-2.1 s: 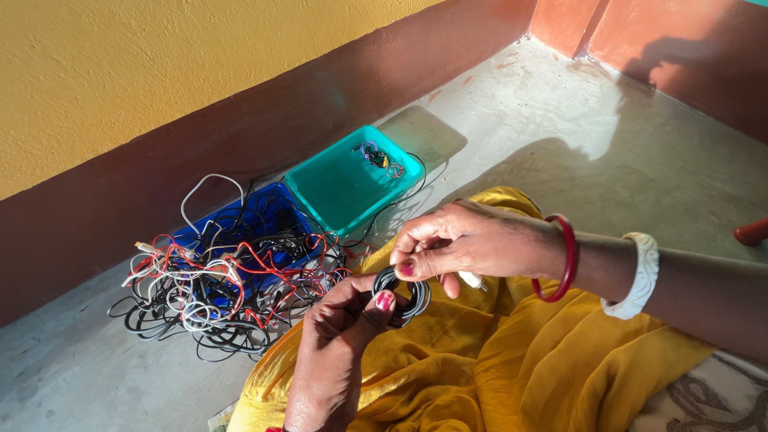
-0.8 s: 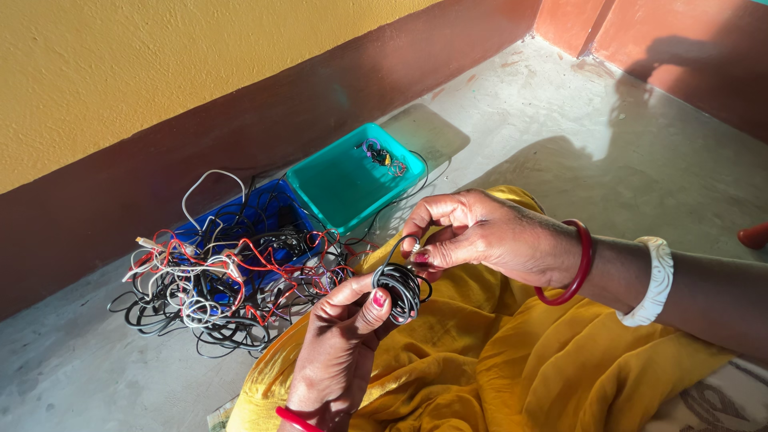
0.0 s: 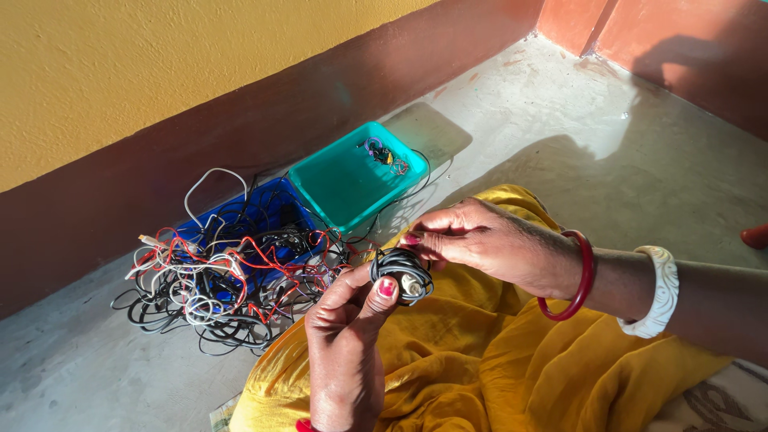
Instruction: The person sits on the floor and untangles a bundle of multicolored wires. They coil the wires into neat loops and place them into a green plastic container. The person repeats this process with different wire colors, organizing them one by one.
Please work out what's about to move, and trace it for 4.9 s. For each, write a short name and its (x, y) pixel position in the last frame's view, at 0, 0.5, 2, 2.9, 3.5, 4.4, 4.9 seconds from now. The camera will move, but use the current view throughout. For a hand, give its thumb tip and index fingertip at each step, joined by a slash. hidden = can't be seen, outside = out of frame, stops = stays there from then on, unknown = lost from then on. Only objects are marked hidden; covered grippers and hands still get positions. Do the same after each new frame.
coiled black cable with white plug: (401, 276) (394, 276) (426, 290) (408, 273) (412, 238) (406, 221) (406, 211)
left hand: (391, 287)/(390, 267) (386, 283)/(383, 265) (412, 291)/(407, 271) (417, 295)/(398, 272) (418, 256)/(419, 252) (405, 235)/(392, 220) (382, 214)/(415, 226)
right hand: (416, 248)/(405, 256) (410, 240)/(409, 250) (419, 262)/(412, 262) (415, 273)/(419, 265) (418, 237)/(420, 245) (419, 226)/(414, 219) (421, 214)/(412, 204)

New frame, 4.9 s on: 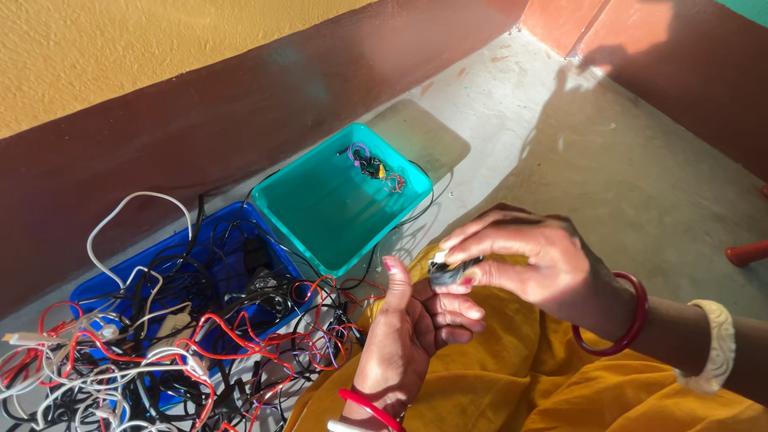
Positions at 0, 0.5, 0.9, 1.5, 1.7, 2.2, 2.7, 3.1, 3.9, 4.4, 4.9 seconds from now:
coiled black cable with white plug: (451, 270) (449, 262) (457, 269) (450, 275) (450, 279) (450, 293) (446, 285) (446, 286) (426, 274) (420, 275) (444, 288)
left hand: (411, 271)/(456, 285) (441, 283)/(442, 267) (455, 294)/(453, 278) (426, 277)/(438, 276) (434, 282)/(444, 279) (430, 287)/(442, 282) (425, 283)/(439, 276) (429, 284)/(447, 284) (399, 269)/(419, 277) (400, 274)/(414, 281) (426, 282)/(443, 292)
right hand: (474, 274)/(460, 260) (490, 255)/(467, 228) (486, 277)/(461, 251) (482, 279)/(451, 252) (476, 278)/(451, 257) (470, 280)/(451, 267) (464, 299)/(448, 264) (474, 286)/(457, 267) (477, 280)/(456, 275) (512, 211)/(488, 210) (475, 296)/(461, 270)

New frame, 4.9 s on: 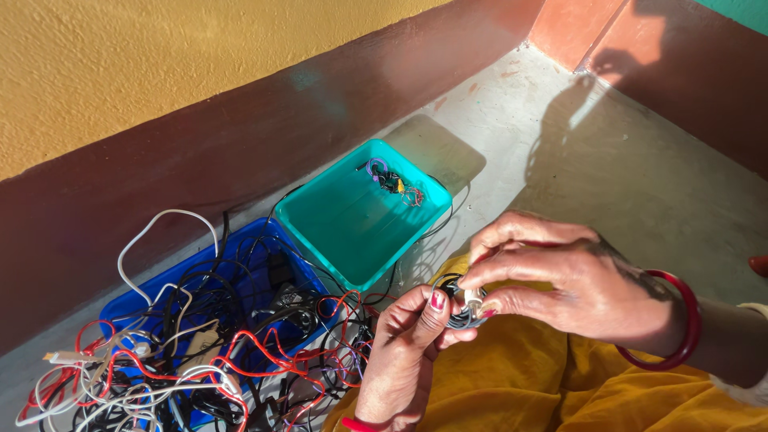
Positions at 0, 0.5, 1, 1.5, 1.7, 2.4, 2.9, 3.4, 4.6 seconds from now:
coiled black cable with white plug: (458, 302) (467, 309) (457, 294) (455, 291) (453, 288) (473, 308) (465, 303) (444, 287) (460, 299)
left hand: (439, 297)/(456, 307) (441, 302)/(458, 310) (439, 294)/(451, 286) (453, 293)/(453, 268) (438, 291)/(447, 270) (451, 305)/(463, 281) (448, 303)/(457, 281) (431, 290)/(435, 271) (446, 304)/(453, 282)
right hand: (491, 311)/(476, 284) (490, 310)/(483, 292) (497, 310)/(477, 299) (479, 294)/(480, 286) (483, 287)/(476, 278) (482, 276)/(448, 277) (488, 295)/(448, 291) (472, 293)/(465, 277) (475, 320)/(469, 288)

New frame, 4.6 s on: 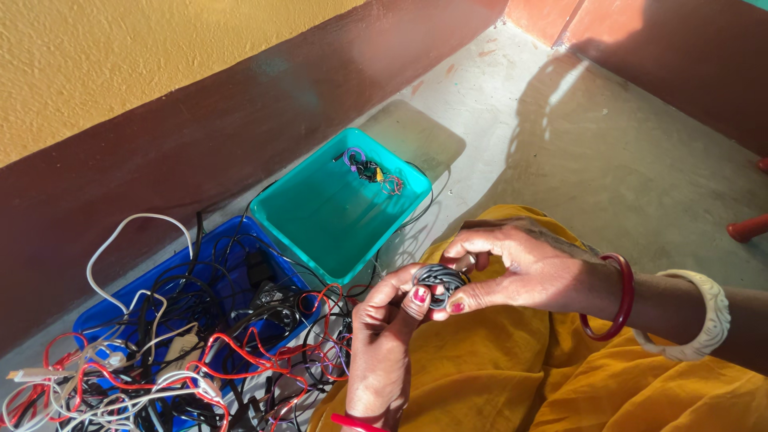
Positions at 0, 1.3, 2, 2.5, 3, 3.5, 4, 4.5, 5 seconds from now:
coiled black cable with white plug: (440, 286) (428, 276) (442, 285) (467, 282) (456, 277) (448, 278) (445, 272) (450, 282) (447, 276)
left hand: (426, 292)/(433, 269) (408, 279)/(414, 267) (428, 286)/(434, 274) (470, 298)/(461, 274) (459, 293)/(450, 266) (430, 283)/(440, 273) (430, 286)/(431, 271) (437, 291)/(438, 284) (437, 285)/(445, 275)
right hand: (455, 306)/(449, 274) (461, 291)/(458, 272) (468, 294)/(448, 266) (476, 277)/(466, 270) (476, 274)/(458, 260) (487, 285)/(467, 284) (473, 272)/(452, 253) (465, 273)/(460, 277) (465, 271)/(456, 273)

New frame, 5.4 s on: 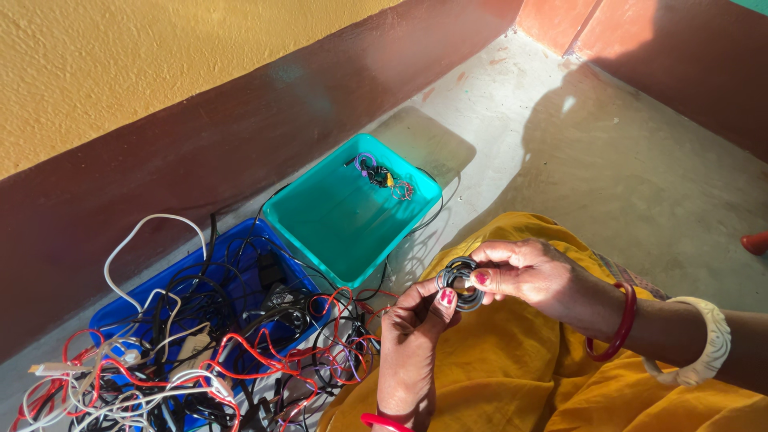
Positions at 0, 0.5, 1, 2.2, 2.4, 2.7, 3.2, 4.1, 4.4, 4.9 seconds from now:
coiled black cable with white plug: (462, 283) (449, 297) (447, 285) (455, 286) (457, 280) (453, 293) (450, 288) (452, 288) (452, 302) (459, 293)
left hand: (450, 294)/(454, 283) (431, 288)/(449, 287) (430, 288)/(444, 290) (447, 296)/(453, 283) (444, 290)/(448, 272) (433, 283)/(459, 290) (442, 292)/(448, 285) (422, 287)/(450, 289) (433, 293)/(438, 281) (455, 306)/(452, 280)
right hand: (476, 278)/(465, 281) (482, 303)/(458, 288) (474, 296)/(465, 281) (475, 296)/(457, 266) (482, 292)/(471, 264) (487, 306)/(466, 296) (476, 294)/(459, 277) (479, 290)/(463, 271) (489, 307)/(451, 294) (479, 295)/(463, 278)

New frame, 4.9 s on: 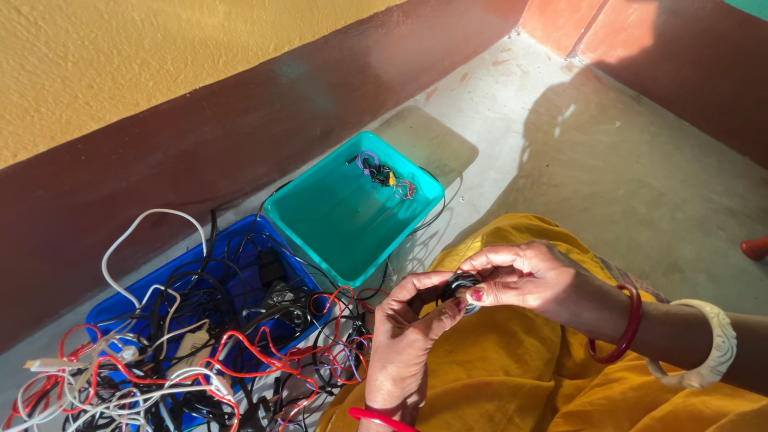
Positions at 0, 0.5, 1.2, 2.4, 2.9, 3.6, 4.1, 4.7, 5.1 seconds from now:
coiled black cable with white plug: (462, 292) (416, 250) (348, 177) (345, 170) (341, 171) (343, 167) (304, 173) stops
red cable: (221, 347) (221, 347) (221, 347) (221, 347) (221, 347) (221, 347) (221, 347) (228, 343) (239, 289)
left hand: (459, 305)/(456, 279) (392, 281)/(373, 264) (367, 264)/(364, 264) (385, 267)/(383, 264) (386, 268)/(383, 265) (381, 270)/(379, 264) (381, 267)/(365, 253) (375, 273)/(347, 265) (302, 269)/(298, 277)
right hand: (482, 294)/(466, 277) (438, 247)/(423, 234) (348, 171)/(359, 167) (358, 180)/(349, 157) (359, 177)/(340, 156) (352, 192)/(344, 182) (301, 259)/(281, 260) (316, 281)/(309, 283) (332, 261)/(331, 266)

